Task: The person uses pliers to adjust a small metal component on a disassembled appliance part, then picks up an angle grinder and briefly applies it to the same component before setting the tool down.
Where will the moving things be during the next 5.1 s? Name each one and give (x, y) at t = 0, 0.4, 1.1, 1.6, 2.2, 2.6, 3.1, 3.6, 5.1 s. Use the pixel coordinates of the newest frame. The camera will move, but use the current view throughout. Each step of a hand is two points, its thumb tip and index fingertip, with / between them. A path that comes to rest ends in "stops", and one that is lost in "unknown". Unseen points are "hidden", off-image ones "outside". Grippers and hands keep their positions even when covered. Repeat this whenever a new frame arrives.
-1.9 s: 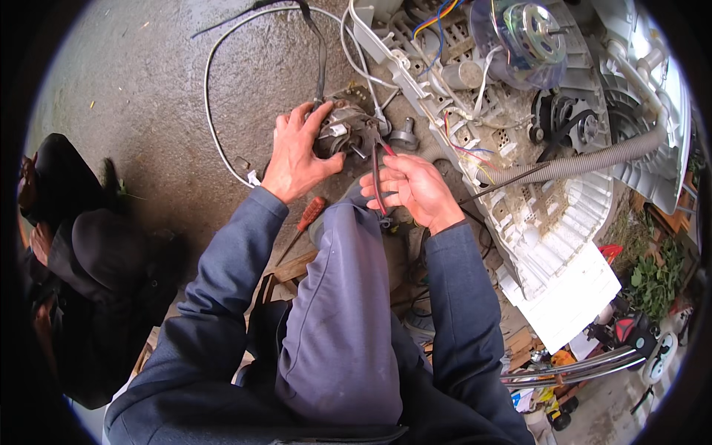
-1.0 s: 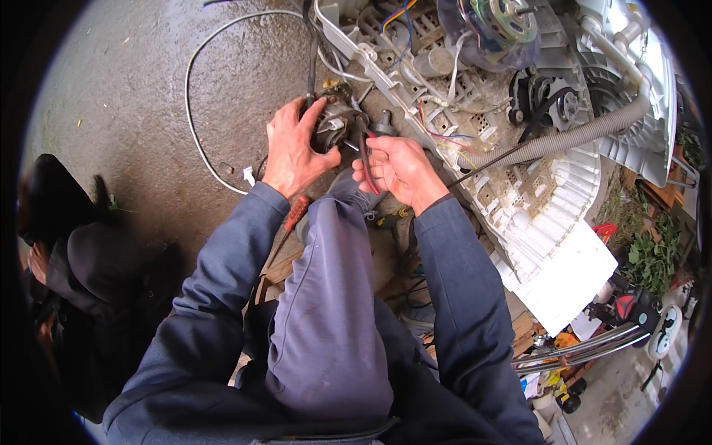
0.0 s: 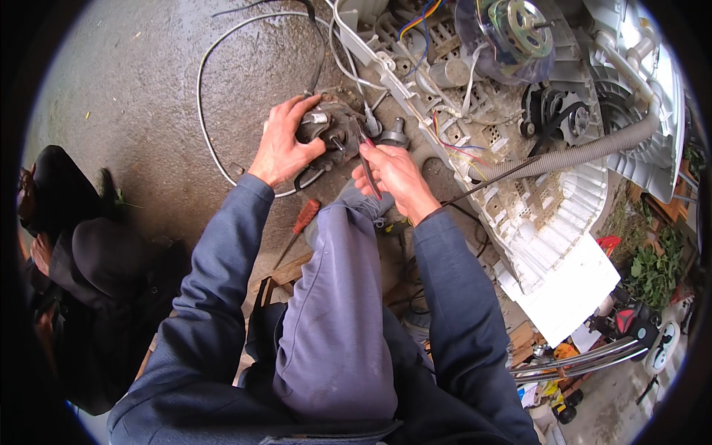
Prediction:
red-handled pliers: (365, 154) (358, 160) (360, 155) (360, 156) (375, 165) (379, 163) (380, 156) stops
left hand: (318, 143)/(315, 97) (315, 144)/(312, 98) (314, 147)/(312, 101) (313, 153)/(314, 104) (319, 159)/(329, 108) (324, 159)/(333, 108) (325, 155)/(334, 104) (332, 155)/(335, 104) (335, 154)/(338, 104)
right hand: (362, 147)/(360, 165) (365, 148)/(357, 167) (378, 146)/(391, 175) (374, 154)/(376, 183) (378, 157)/(373, 172) (381, 157)/(379, 175) (378, 158)/(383, 181) (381, 161)/(389, 176) (383, 161)/(381, 168)

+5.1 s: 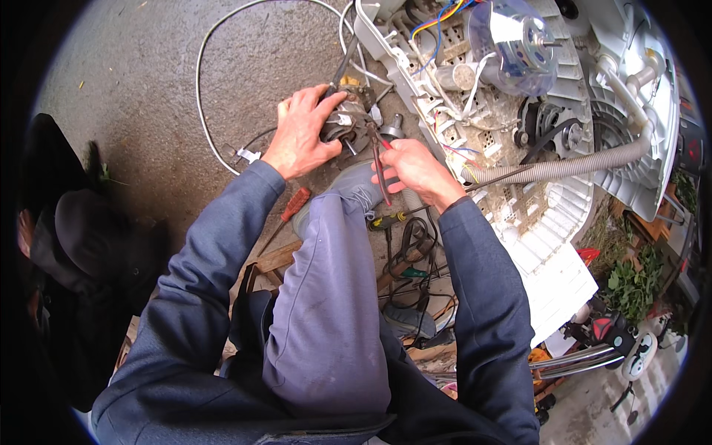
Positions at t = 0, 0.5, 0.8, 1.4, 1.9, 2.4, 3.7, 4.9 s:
right hand: (380, 155)/(376, 162) (380, 158)/(384, 166) (377, 158)/(376, 168) (376, 158)/(378, 170) (369, 159)/(375, 166) (375, 166)/(377, 173) (390, 156)/(399, 149) (373, 178)/(344, 164)

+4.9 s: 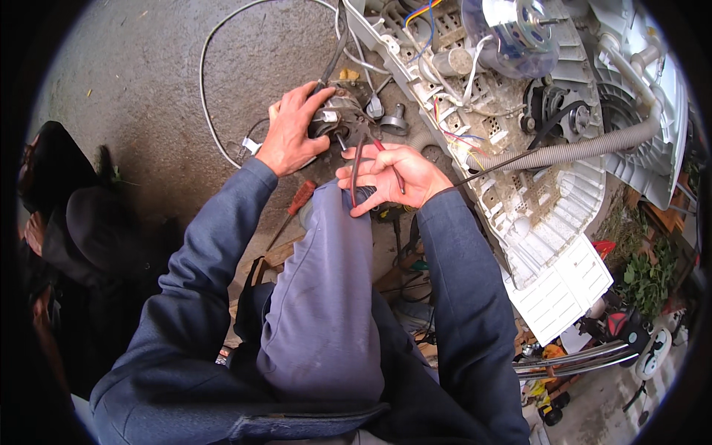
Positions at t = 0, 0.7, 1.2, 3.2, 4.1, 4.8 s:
right hand: (374, 167)/(346, 156) (372, 170)/(339, 158) (370, 157)/(340, 153) (395, 167)/(361, 150) (392, 163)/(371, 153) (383, 155)/(360, 155)

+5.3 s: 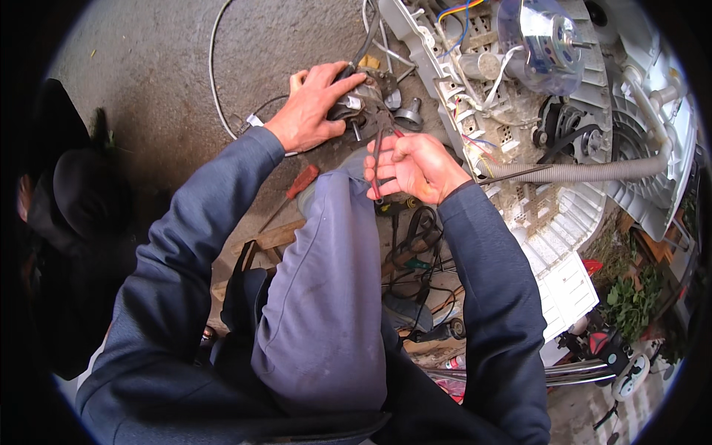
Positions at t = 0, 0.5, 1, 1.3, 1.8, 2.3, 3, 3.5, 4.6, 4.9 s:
red-handled pliers: (386, 128) (389, 129) (394, 132) (394, 127) (398, 142) (382, 129) (385, 127) stops
left hand: (337, 123)/(361, 76) (338, 122)/(362, 73) (343, 125)/(370, 77) (348, 124)/(374, 77) (331, 114)/(342, 65) (334, 116)/(346, 67) unknown
right hand: (393, 155)/(370, 149) (387, 141)/(382, 152) (393, 152)/(384, 154) (390, 153)/(386, 154) (395, 157)/(399, 154) (380, 134)/(373, 143) (393, 134)/(383, 142) (396, 135)/(386, 143) (399, 131)/(386, 137) (397, 137)/(384, 146)

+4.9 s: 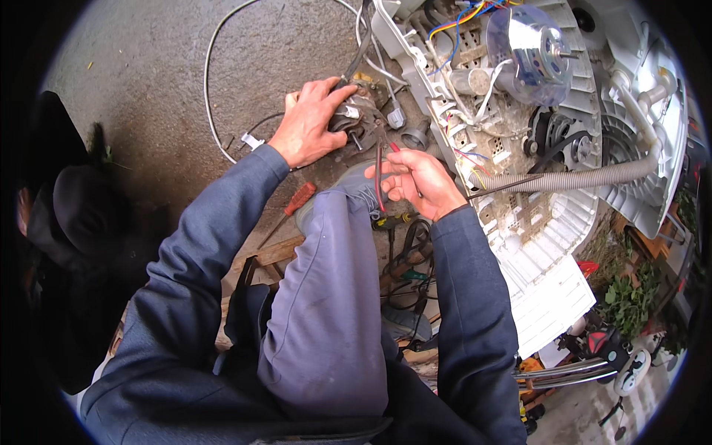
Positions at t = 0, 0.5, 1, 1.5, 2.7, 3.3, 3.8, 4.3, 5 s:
red-handled pliers: (384, 145) (381, 143) (382, 143) (382, 142) (389, 147) (383, 133) (382, 128) (379, 138) (379, 144)
round metal electric motor with black lead: (354, 117) (355, 118) (356, 119) (356, 121) (357, 117) (327, 116) (336, 119) (346, 124) (353, 123)
right hand: (392, 154)/(379, 162) (393, 152)/(385, 164) (394, 151)/(380, 161) (396, 150)/(394, 165) (395, 151)/(384, 160) (357, 150)/(377, 149) (368, 147)/(382, 152) (382, 144)/(370, 157) (391, 140)/(374, 154)

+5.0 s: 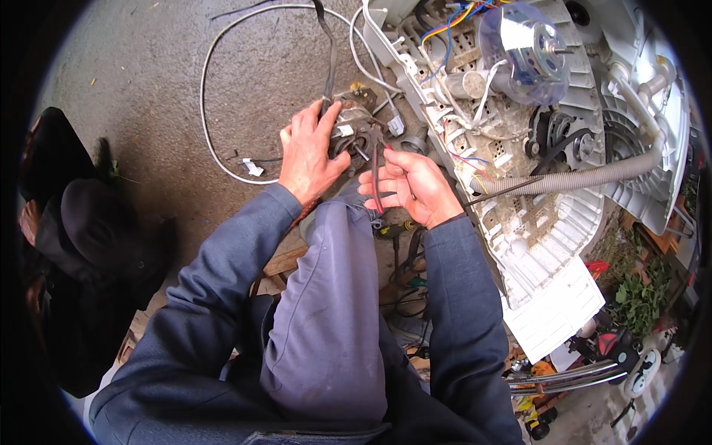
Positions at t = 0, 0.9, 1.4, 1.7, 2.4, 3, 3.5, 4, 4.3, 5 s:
red-handled pliers: (377, 154) (381, 147) (367, 147) (359, 141) (372, 125) (373, 133) (374, 136) (377, 134) (377, 131) (371, 128)
round metal electric motor with black lead: (350, 133) (352, 126) (341, 125) (329, 121) (338, 121) stops
left hand: (340, 154)/(334, 104) (343, 136)/(343, 90) (329, 134)/(327, 87) (327, 137)/(316, 84) (341, 134)/(325, 87) (343, 137)/(322, 91) (346, 139)/(329, 88) stops
right hand: (389, 149)/(373, 163) (385, 135)/(375, 153) (372, 132)/(361, 152) (362, 124)/(360, 143) (373, 148)/(385, 130) (374, 146)/(377, 154) (378, 138)/(372, 149) (379, 131)/(378, 145) (375, 120)/(374, 136) (369, 131)/(374, 144)

